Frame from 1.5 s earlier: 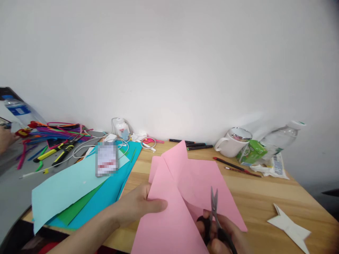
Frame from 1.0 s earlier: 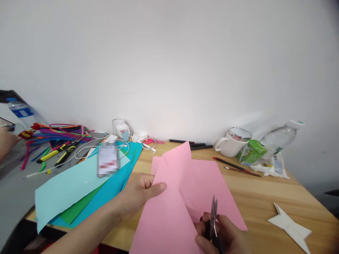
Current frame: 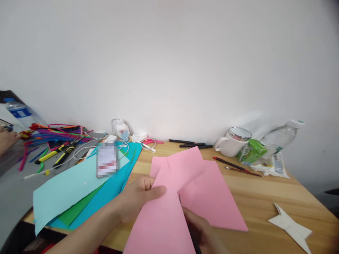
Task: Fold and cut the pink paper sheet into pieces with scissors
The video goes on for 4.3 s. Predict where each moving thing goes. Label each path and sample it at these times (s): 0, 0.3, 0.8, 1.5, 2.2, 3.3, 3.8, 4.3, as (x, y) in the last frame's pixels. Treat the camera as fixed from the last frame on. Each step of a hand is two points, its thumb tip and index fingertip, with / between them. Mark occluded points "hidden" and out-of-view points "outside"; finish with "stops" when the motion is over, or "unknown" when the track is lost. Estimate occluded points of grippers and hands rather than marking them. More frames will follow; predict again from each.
black-handled scissors: (192, 236) (186, 221) (185, 220) (186, 219) (187, 219) (186, 216) stops
pink paper strip: (189, 171) (189, 173) (189, 177) (190, 178) (190, 177) (193, 177) stops
left hand: (169, 190)/(171, 202) (169, 190)/(169, 207) (170, 194)/(167, 212) (172, 194)/(166, 212) (174, 194)/(168, 212) (173, 196)/(173, 213) stops
right hand: outside/(162, 211) outside/(163, 211) (168, 248)/(166, 222) (168, 251)/(172, 230) (170, 251)/(180, 235) (169, 235)/(167, 210) (167, 238)/(169, 215) (168, 238)/(171, 220)

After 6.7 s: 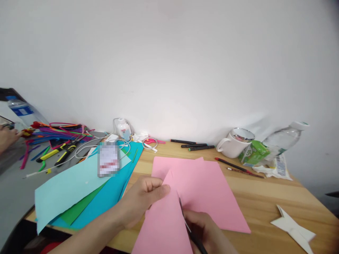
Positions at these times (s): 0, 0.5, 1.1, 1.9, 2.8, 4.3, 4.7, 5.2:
folded pink paper sheet: (164, 226) (159, 227) (161, 235) (165, 232) (168, 231) (169, 230) (170, 230) (171, 228)
pink paper strip: (192, 185) (182, 181) (187, 190) (194, 188) (196, 188) (196, 189) (196, 190) (196, 188)
left hand: (171, 185)/(163, 202) (167, 184)/(156, 202) (170, 196)/(151, 210) (177, 197)/(161, 215) (180, 198)/(160, 213) (174, 189)/(160, 206) (175, 194)/(158, 205) (174, 193)/(159, 207)

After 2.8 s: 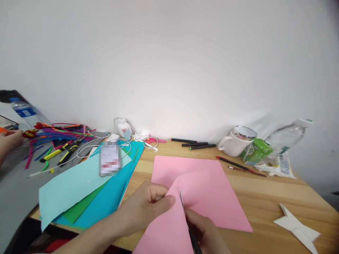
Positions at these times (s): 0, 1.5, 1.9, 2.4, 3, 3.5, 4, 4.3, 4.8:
left hand: (179, 196)/(160, 211) (174, 187)/(160, 204) (174, 192)/(157, 203) (173, 191)/(159, 206) (174, 191)/(159, 207) (173, 187)/(162, 204) (176, 192)/(163, 209) stops
right hand: (168, 239)/(166, 229) (167, 245)/(166, 228) (166, 237)/(165, 220) (166, 242)/(167, 223) (168, 242)/(177, 236) (165, 244)/(174, 238) (165, 242)/(165, 219) (165, 246)/(166, 221) (165, 244)/(166, 223)

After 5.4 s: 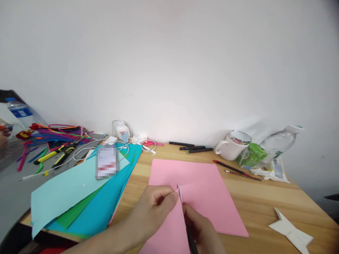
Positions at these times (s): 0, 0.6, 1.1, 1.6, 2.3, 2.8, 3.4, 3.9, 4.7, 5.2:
black-handled scissors: (185, 222) (184, 219) (214, 207) (215, 200) (235, 208) stops
folded pink paper sheet: (171, 233) (169, 231) (144, 212) (144, 209) (153, 212) (163, 210) (175, 202) (175, 199) (183, 195) (184, 210)
pink paper strip: (195, 196) (193, 197) (185, 195) (185, 195) (185, 195) (197, 214) (225, 183) stops
left hand: (176, 193)/(164, 208) (176, 191)/(163, 205) (144, 163)/(138, 176) (140, 158)/(140, 167) (148, 163)/(146, 169) (143, 161)/(144, 165) (145, 165)/(146, 166) (142, 164)/(145, 163) (164, 198)/(177, 184) (151, 228)/(164, 228)
right hand: (166, 237)/(166, 220) (166, 225)/(168, 224) (201, 207)/(206, 198) (214, 202)/(216, 198) (203, 200)/(202, 191) (201, 198)/(201, 203) (208, 196)/(204, 198) (192, 204)/(194, 205) (205, 199)/(193, 194) (209, 195)/(206, 187)

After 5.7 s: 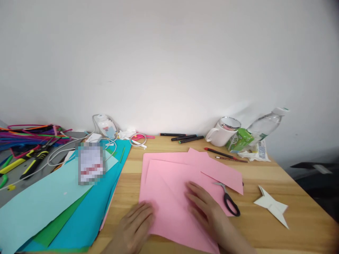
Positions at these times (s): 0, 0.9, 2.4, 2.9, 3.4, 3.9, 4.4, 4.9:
left hand: (146, 226)/(156, 218) (155, 230)/(160, 225) (166, 222)/(178, 202) (167, 217)/(176, 200) (169, 219)/(172, 198) (167, 215)/(173, 194) stops
right hand: (192, 206)/(185, 194) (210, 237)/(200, 225) (200, 193)/(202, 179) (200, 194)/(197, 190) (199, 193)/(197, 190) (196, 195)/(197, 190) stops

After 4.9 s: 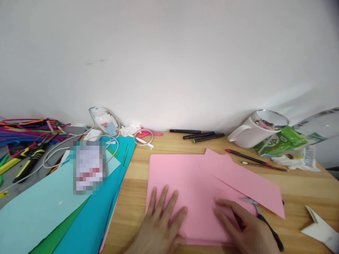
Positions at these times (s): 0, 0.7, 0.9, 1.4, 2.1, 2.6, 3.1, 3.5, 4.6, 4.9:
left hand: (181, 234)/(188, 210) (182, 231)/(189, 207) (180, 224)/(189, 205) (182, 227)/(192, 207) (183, 226)/(190, 206) (181, 224)/(190, 206) (181, 226)/(190, 206) (181, 228)/(189, 205) (187, 232)/(190, 207) (186, 227)/(190, 206)
right hand: (217, 213)/(218, 204) (224, 210)/(221, 198) (224, 211)/(221, 196) (225, 211)/(223, 196) (225, 212)/(223, 195) (226, 212)/(222, 196) (226, 211)/(221, 196) (227, 211)/(222, 194) (210, 228)/(200, 210) (212, 222)/(201, 210)

